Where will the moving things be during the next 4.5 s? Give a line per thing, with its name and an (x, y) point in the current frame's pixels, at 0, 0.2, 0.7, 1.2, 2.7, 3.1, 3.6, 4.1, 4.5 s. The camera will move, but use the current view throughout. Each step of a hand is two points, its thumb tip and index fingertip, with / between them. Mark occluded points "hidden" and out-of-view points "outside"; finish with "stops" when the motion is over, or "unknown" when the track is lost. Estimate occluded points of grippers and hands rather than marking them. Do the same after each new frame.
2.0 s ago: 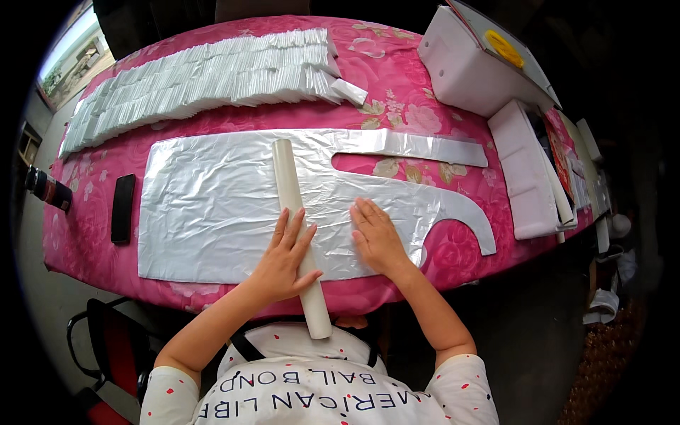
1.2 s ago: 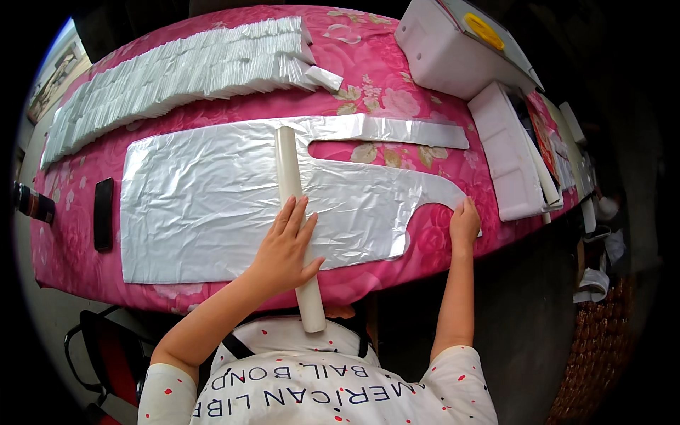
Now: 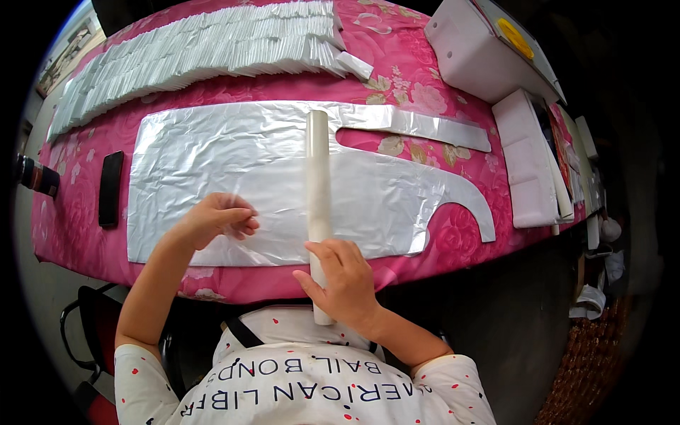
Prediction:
white plastic pipe: (320, 216) (316, 217) (329, 219) (325, 215) (325, 215) (325, 215) (183, 212) (142, 206) (177, 214)
thin translucent plastic apron: (271, 186) (248, 188) (232, 189) (246, 181) (206, 184) (213, 183) (170, 197) (139, 197) (158, 195)
left hand: (246, 209)/(250, 214) (168, 216)/(171, 219) (291, 216)/(295, 183) (311, 223)/(310, 187) (286, 168)/(294, 147) (290, 114)/(307, 129) (123, 224)/(138, 216) (166, 287)/(134, 260) (177, 305)/(201, 276)
right hand: (301, 273)/(315, 248) (318, 294)/(344, 285) (330, 295)/(346, 295) (328, 137)/(319, 148) (247, 197)/(237, 164) (345, 220)/(335, 188) (176, 247)/(161, 221) (129, 190)/(132, 151) (160, 153)/(178, 135)

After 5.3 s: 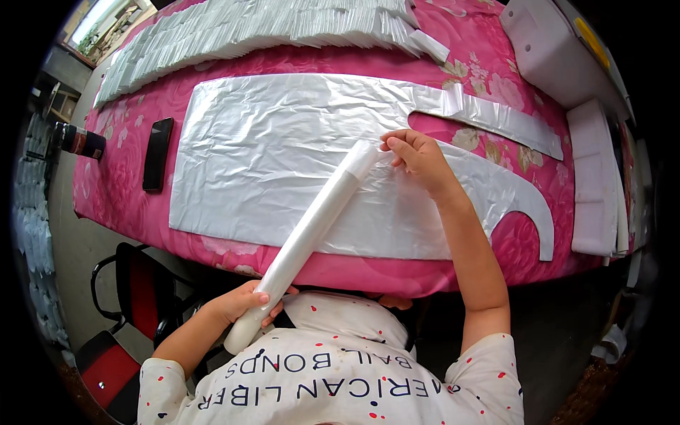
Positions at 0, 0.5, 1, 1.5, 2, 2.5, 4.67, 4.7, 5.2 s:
white plastic pipe: (302, 246) (301, 259) (330, 251) (349, 195) (406, 160) (357, 221) (355, 117) stops
thin translucent plastic apron: (324, 212) (373, 183) (379, 173) (357, 162) (348, 187) (349, 197) (349, 182) (348, 182) (342, 218)
left hand: (268, 298)/(295, 295) (266, 308)/(281, 301) (298, 265)/(305, 234) (339, 291)/(349, 239) (347, 301)/(360, 253) (344, 283)/(367, 261) (342, 211)/(351, 179) (341, 209)/(351, 179) (323, 252)/(343, 225)
right hand: (389, 139)/(381, 138) (438, 118)/(438, 125) (440, 108)/(440, 112) (399, 93)/(413, 81) (424, 185)/(423, 153) (385, 229)/(366, 202) (370, 199)/(356, 169) (372, 196)/(357, 169) (366, 236)/(352, 225)

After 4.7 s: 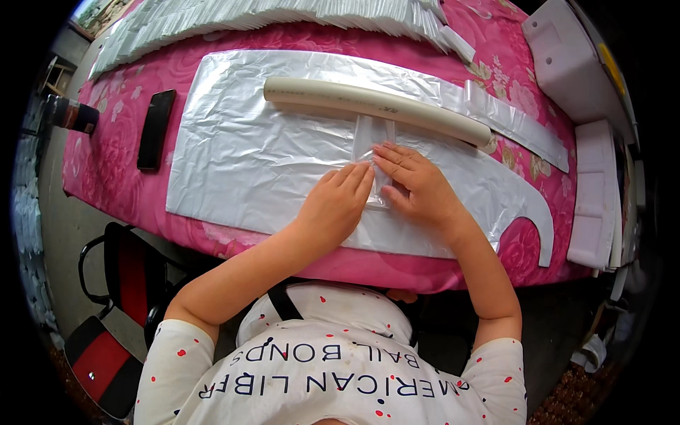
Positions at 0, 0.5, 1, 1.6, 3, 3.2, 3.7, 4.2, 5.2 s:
white plastic pipe: (380, 105) (380, 105) (380, 105) (380, 105) (380, 105) (385, 114) (397, 186) (414, 194) (426, 198)
thin translucent plastic apron: (374, 175) (365, 213) (366, 184) (374, 183) (491, 68) stops
thin translucent plastic apron: (303, 149) (303, 149) (303, 149) (303, 149) (303, 149) (303, 149) (303, 149) (368, 152) (339, 145)
left hand: (356, 200)/(370, 170) (335, 245)/(360, 218) (349, 196)/(338, 147) (385, 225)/(370, 161) (335, 255)/(355, 224) (355, 242)/(376, 203) (409, 245)/(418, 205) (421, 254)/(431, 218) (361, 198)/(362, 196)
right hand: (390, 190)/(378, 160) (381, 231)/(369, 219) (378, 192)/(383, 201) (378, 203)/(389, 198) (476, 91)/(481, 68) (436, 150)/(438, 120) (490, 208)/(496, 185) (542, 227)/(545, 226) (400, 277)/(406, 254)

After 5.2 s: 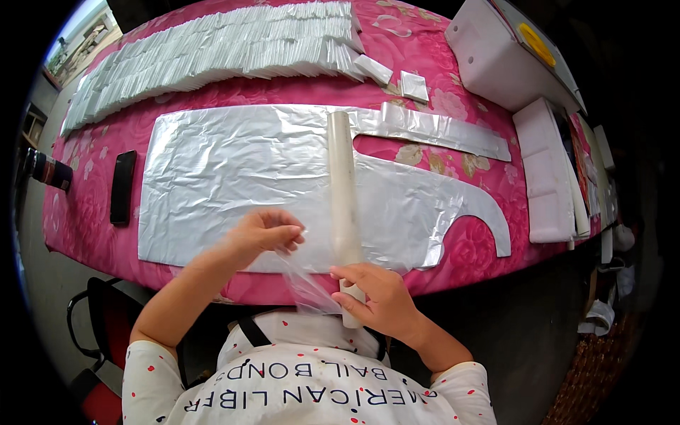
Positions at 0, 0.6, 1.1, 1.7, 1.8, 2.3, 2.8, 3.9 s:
white plastic pipe: (344, 218) (346, 220) (341, 223) (343, 222) (343, 222) (343, 222) (349, 222) (205, 212)
thin translucent plastic apron: (274, 186) (257, 185) (255, 189) (256, 189) (254, 190) (249, 188) (236, 188) (193, 200)
left hand: (293, 230)/(296, 227) (284, 223)/(293, 195) (327, 232)/(329, 196) (328, 231)/(329, 196) (330, 231)/(329, 197) (333, 230)/(334, 196) (306, 185)/(315, 167) (159, 261)/(166, 250)
right hand: (338, 293)/(338, 271) (339, 302)/(355, 294) (335, 201)/(354, 210) (473, 109)/(466, 97) (500, 114)/(493, 100) (181, 187)/(178, 175) (328, 216)/(319, 194) (201, 229)/(188, 199)

